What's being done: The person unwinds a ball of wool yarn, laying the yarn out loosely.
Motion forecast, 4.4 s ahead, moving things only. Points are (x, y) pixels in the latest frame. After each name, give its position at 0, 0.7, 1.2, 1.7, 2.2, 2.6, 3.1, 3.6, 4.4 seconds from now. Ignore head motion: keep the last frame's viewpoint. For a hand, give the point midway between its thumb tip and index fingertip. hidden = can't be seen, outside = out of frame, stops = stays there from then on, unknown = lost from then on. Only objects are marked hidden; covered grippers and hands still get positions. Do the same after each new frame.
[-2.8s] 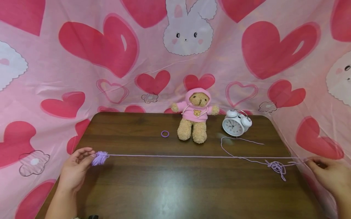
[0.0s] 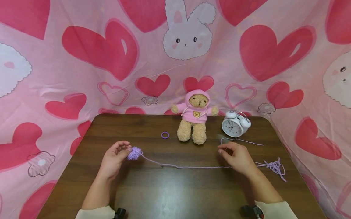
ball of purple yarn: (134, 153) (150, 154) (159, 157) (162, 158) (162, 160) (158, 161) (152, 165) (149, 163) (146, 155)
left hand: (129, 149) (145, 149) (154, 152) (158, 152) (158, 154) (155, 154) (155, 155) (153, 154) (150, 157)
right hand: (220, 150) (195, 156) (179, 162) (169, 166) (176, 155) (184, 152) (189, 150) (196, 148) (208, 148)

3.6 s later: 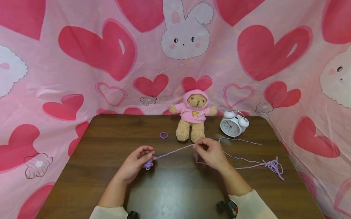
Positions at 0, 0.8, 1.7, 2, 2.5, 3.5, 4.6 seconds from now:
ball of purple yarn: (148, 163) (144, 156) (138, 154) (135, 154) (128, 153) (115, 152) (112, 152)
left hand: (152, 155) (148, 158) (141, 154) (137, 153) (130, 152) (117, 151) (115, 151)
right hand: (195, 148) (206, 148) (224, 150) (232, 151) (246, 151) (279, 156) (303, 161)

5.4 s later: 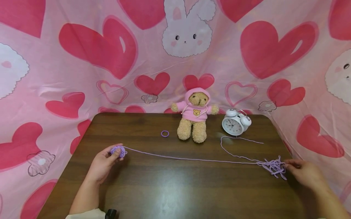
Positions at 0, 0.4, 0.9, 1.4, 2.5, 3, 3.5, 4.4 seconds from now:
ball of purple yarn: (119, 152) (119, 152) (121, 152) (124, 152) (142, 151) (152, 152) (161, 154) (163, 156)
left hand: (120, 149) (120, 149) (122, 149) (125, 149) (144, 149) (154, 149) (164, 152) (166, 154)
right hand: (288, 164) (290, 162) (280, 156) (259, 152) (214, 145) (196, 148) (180, 156) (178, 159)

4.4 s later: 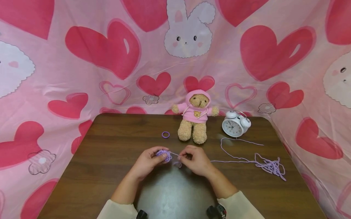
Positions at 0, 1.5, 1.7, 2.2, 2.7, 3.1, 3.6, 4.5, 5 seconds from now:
ball of purple yarn: (163, 156) (147, 153) (147, 153) (144, 150) (140, 149) (138, 149) (134, 149) (126, 150) (122, 148)
left hand: (167, 154) (149, 152) (147, 151) (142, 148) (138, 146) (136, 147) (133, 147) (124, 147) (119, 147)
right hand: (179, 159) (209, 159) (212, 160) (219, 162) (226, 162) (235, 162) (253, 162) (281, 165) (290, 168)

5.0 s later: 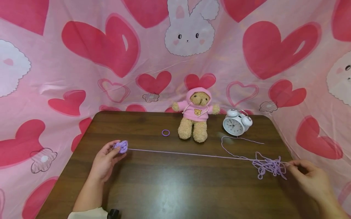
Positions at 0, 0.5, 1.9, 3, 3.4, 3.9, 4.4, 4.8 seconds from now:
ball of purple yarn: (122, 147) (115, 152) (110, 151) (117, 150) (122, 149) (130, 147) (142, 148) (150, 149)
left hand: (118, 145) (112, 147) (105, 147) (113, 147) (118, 145) (127, 144) (138, 145) (147, 146)
right hand: (291, 168) (295, 167) (286, 168) (261, 154) (244, 150) (226, 149) (207, 152) (195, 154)

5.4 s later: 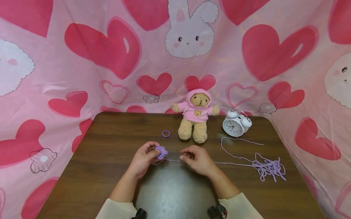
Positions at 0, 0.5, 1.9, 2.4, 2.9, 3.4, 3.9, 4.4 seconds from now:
ball of purple yarn: (161, 153) (167, 155) (155, 150) (147, 152) (141, 152) (137, 154) (133, 151) (127, 151)
left hand: (159, 150) (165, 153) (151, 147) (144, 148) (138, 148) (134, 149) (130, 148) (122, 147)
right hand: (181, 157) (173, 158) (187, 161) (197, 158) (209, 157) (220, 157) (230, 158) (246, 158)

